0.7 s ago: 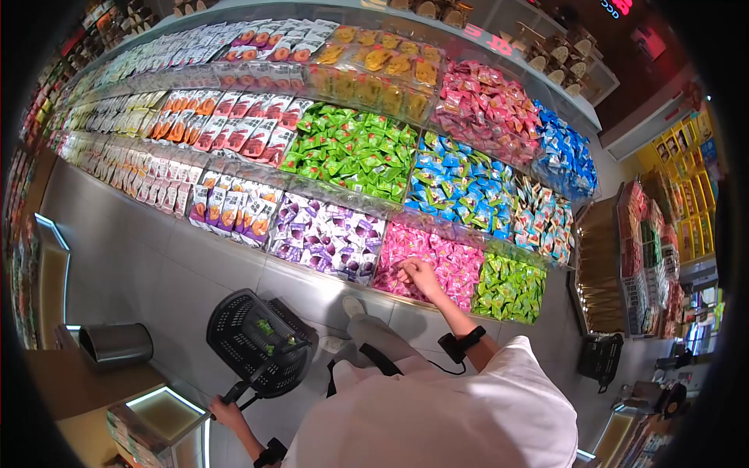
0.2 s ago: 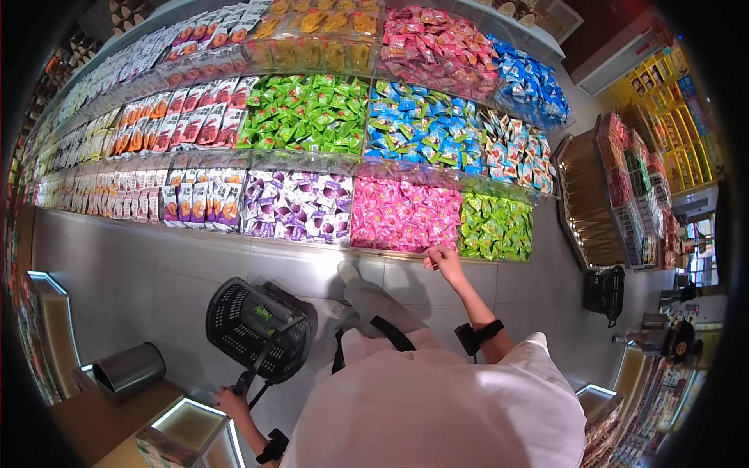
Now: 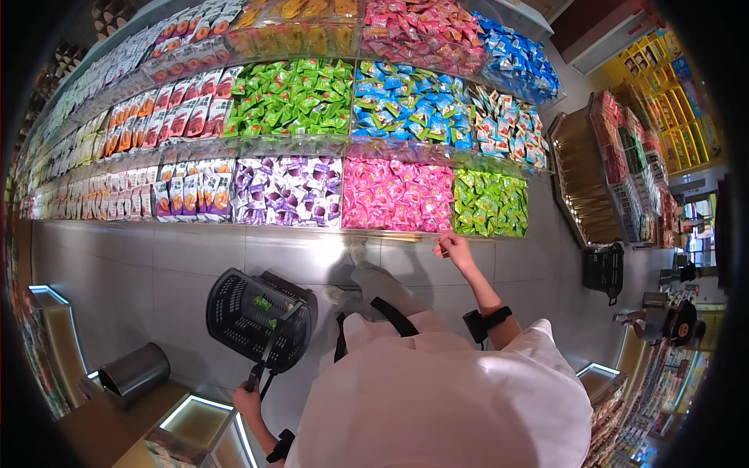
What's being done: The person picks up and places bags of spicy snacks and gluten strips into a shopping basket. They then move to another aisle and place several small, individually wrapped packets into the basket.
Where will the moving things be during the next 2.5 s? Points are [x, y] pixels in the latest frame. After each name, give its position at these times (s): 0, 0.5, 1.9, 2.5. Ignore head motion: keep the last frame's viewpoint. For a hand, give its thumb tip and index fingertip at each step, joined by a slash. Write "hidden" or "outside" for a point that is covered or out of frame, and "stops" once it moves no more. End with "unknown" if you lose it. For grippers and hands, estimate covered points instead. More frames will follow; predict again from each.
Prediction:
black plastic shopping basket: [259, 318] [284, 317] [360, 308] [357, 307]
left hand: [255, 381]/[250, 384] [318, 382]/[315, 392] [406, 359]/[405, 372] [412, 358]/[410, 370]
right hand: [442, 237]/[436, 240] [452, 224]/[448, 228] [486, 130]/[493, 138] [475, 129]/[484, 138]

